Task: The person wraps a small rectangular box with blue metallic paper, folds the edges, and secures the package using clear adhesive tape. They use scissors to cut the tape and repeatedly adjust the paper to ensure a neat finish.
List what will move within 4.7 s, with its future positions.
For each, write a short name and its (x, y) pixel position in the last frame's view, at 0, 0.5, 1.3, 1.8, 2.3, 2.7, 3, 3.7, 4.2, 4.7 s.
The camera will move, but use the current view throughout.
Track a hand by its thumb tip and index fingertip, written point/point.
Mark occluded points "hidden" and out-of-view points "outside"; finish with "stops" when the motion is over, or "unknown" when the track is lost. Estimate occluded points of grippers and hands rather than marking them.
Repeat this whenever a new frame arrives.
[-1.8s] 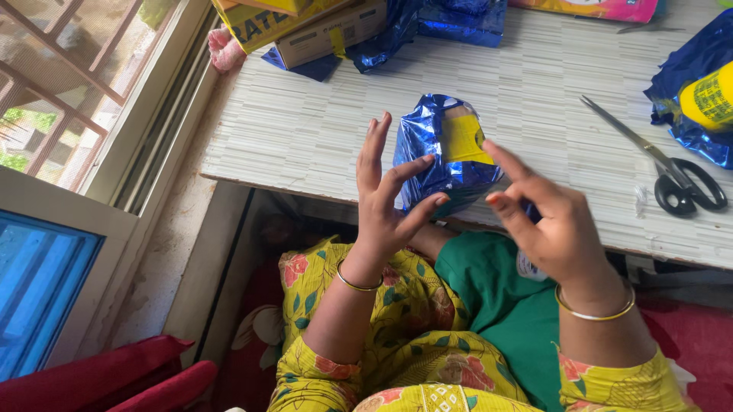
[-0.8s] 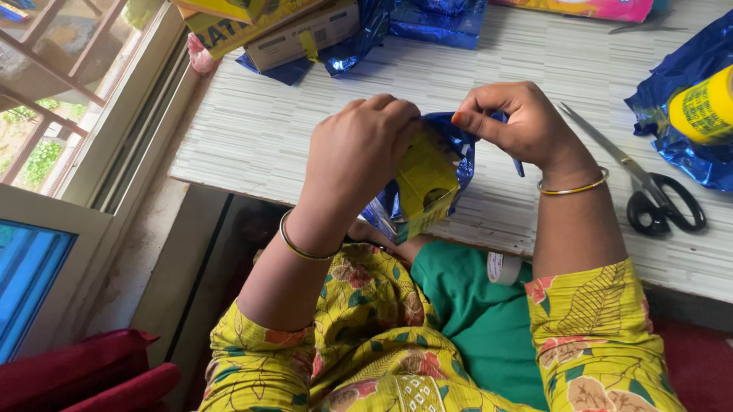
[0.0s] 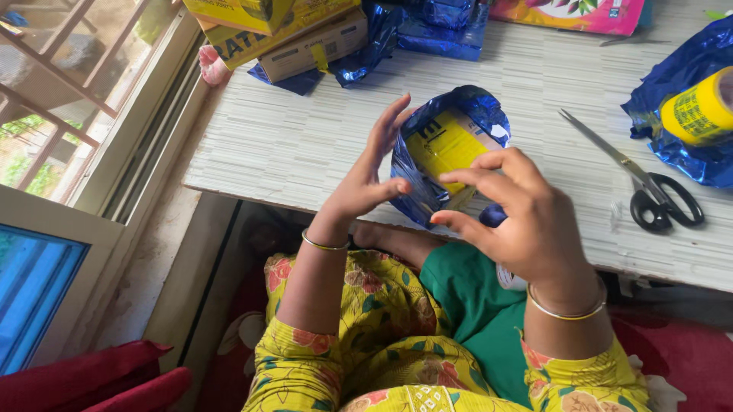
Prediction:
small yellow box wrapped in blue metallic paper: (449, 154) (465, 150) (490, 151) (483, 153) (493, 149) (488, 161) (464, 162) (436, 165) stops
small scrap of blue metallic paper: (494, 215) (542, 198) hidden hidden hidden (543, 245) (559, 205) (522, 181) (518, 179) (510, 157)
left hand: (405, 185)/(403, 104) (448, 201)/(421, 140) (490, 181)/(440, 118) (476, 187)/(433, 137) (473, 176)/(449, 132) (446, 163)/(448, 125) (420, 154)/(438, 119) (397, 165)/(408, 129) (398, 168)/(411, 132) (398, 170)/(414, 135)
right hand: (447, 214)/(462, 182) (507, 164)/(519, 167) (518, 206)/(514, 179) (532, 205)/(505, 169) (526, 210)/(499, 170) (526, 214)/(523, 166) (550, 135)/(533, 112) (518, 113)/(473, 116) (468, 133)/(459, 129) (450, 130)/(423, 116)

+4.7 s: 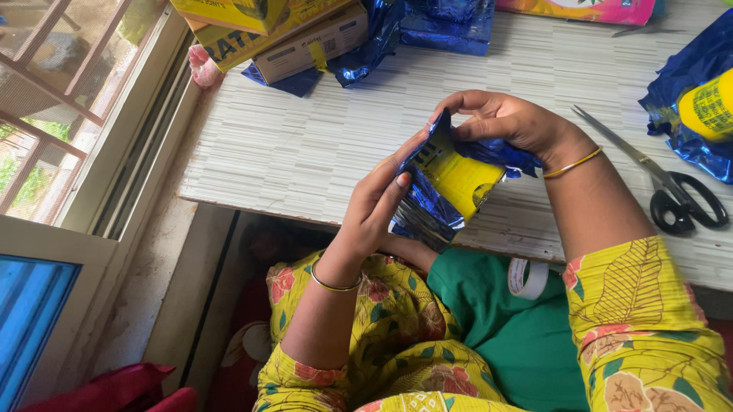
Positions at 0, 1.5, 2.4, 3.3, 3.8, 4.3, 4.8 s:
small yellow box wrapped in blue metallic paper: (451, 177) (465, 192) (468, 190) (477, 191) (477, 194) (483, 189) (471, 199)
small scrap of blue metallic paper: (525, 160) hidden (520, 167) (534, 139) (544, 133) (554, 126) hidden
left hand: (407, 177)/(423, 139) (421, 203)/(444, 176) (432, 201)/(445, 176) (427, 216)/(450, 181) (439, 207)/(450, 190) stops
right hand: (460, 133)/(431, 118) (482, 144)/(480, 149) (486, 151)/(480, 134) (488, 170)/(489, 151) (503, 154)/(494, 161) (501, 148)/(506, 131) (466, 201)/(458, 177)

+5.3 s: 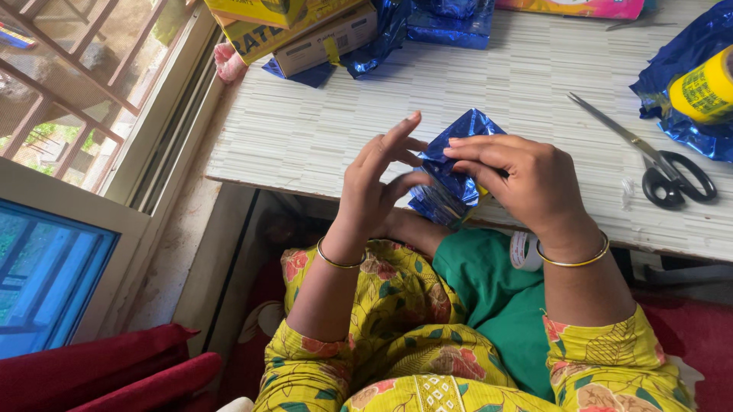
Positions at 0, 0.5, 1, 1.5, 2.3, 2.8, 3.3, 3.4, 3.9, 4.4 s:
small yellow box wrapped in blue metallic paper: (460, 166) (457, 169) (477, 169) (471, 164) (435, 137) (435, 138) (434, 137) (434, 139) (437, 143) (501, 114)
small scrap of blue metallic paper: hidden hidden (625, 188) (636, 140) (633, 140) (630, 152) stops
left hand: (433, 181)/(425, 132) (441, 196)/(440, 162) (439, 196)/(444, 168) (477, 228)/(435, 163) (436, 189)/(396, 133) (434, 190)/(401, 137) (433, 187)/(401, 136) (430, 188)/(401, 135) (435, 204)/(398, 135) (468, 149)/(490, 130)
right hand: (454, 168)/(451, 151) (459, 164)/(450, 149) (633, 120)/(615, 131) (660, 145)/(672, 116) (634, 136)/(648, 113) (556, 173)/(560, 167) (558, 175)/(563, 169) (560, 178)/(565, 171) (556, 182)/(553, 170) (589, 192)/(591, 191)

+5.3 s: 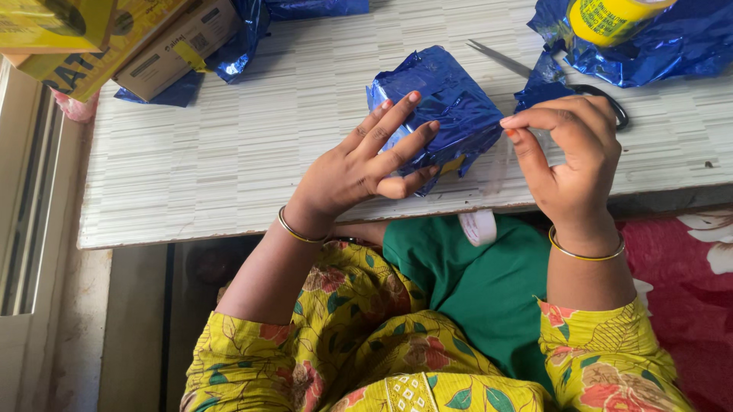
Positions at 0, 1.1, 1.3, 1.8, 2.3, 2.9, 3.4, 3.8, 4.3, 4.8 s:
small yellow box wrapped in blue metallic paper: (438, 114) (435, 114) (439, 114) (440, 116) (438, 119) (437, 150) (394, 131) (390, 131) (392, 135) (404, 123)
clear adhesive tape roll: (478, 227) (478, 227) (478, 227) (478, 227) (490, 228) (512, 242) (505, 202) (494, 197) (507, 198) (523, 200)
left hand: (414, 152)/(428, 163) (426, 167)/(420, 171) (427, 166)/(420, 171) (424, 159)/(430, 168) (415, 152)/(434, 160) (405, 191)/(391, 163) (390, 181)/(346, 113) (388, 181)/(346, 112) (419, 184)/(361, 147) (451, 136)/(428, 144)
right hand: (507, 123)/(515, 127) (485, 122)/(498, 65) (476, 93)/(508, 14) (523, 207)/(540, 196) (510, 237)/(486, 248) (542, 258)/(516, 269) (570, 215)/(517, 211) (553, 215)/(507, 213) (572, 212)/(522, 213) (583, 213)/(528, 212)

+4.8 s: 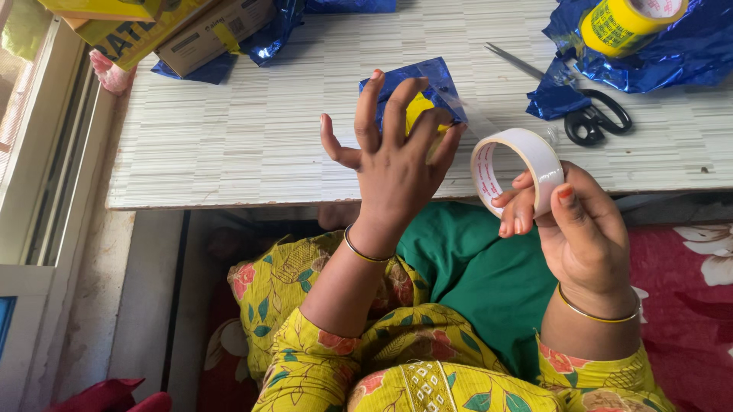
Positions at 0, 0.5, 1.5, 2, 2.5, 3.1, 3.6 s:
small yellow box wrapped in blue metallic paper: (415, 109) (421, 104) (399, 103) (409, 110) (374, 137) (379, 139) (379, 121)
clear adhesive tape roll: (517, 174) (492, 189) (450, 182) (457, 200) (455, 236) (475, 182) (470, 137)
left hand: (456, 123)/(435, 129) (441, 125)/(421, 95) (477, 119)/(433, 47) (477, 138)/(434, 51) (381, 157)/(323, 65) (332, 117)/(307, 78) (313, 93)/(308, 67)
right hand: (571, 191)/(523, 193) (534, 209)/(493, 203) (465, 207)/(438, 202) (474, 221)/(450, 220) (459, 261)/(459, 252) (477, 197)/(504, 191) (468, 158)/(499, 142)

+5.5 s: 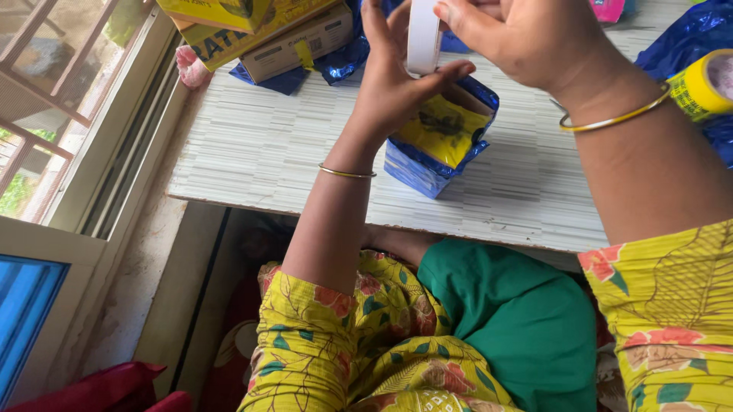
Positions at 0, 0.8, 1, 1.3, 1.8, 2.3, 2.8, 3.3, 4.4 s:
small yellow box wrapped in blue metallic paper: (441, 135) (434, 137) (434, 138) (440, 137) (455, 139) (458, 138) (465, 139) (462, 138) (461, 133)
clear adhesive tape roll: (425, 34) (393, 24) (413, 21) (427, 19) (440, 31) (453, 45) (483, 38) (485, 38) (563, 80)
left hand: (472, 68)/outside (459, 47)/outside (474, 54)/outside (493, 50)/outside (508, 48)/outside (513, 57)/outside (464, 40)/outside (473, 124)/(489, 93) (471, 117)/(475, 102)

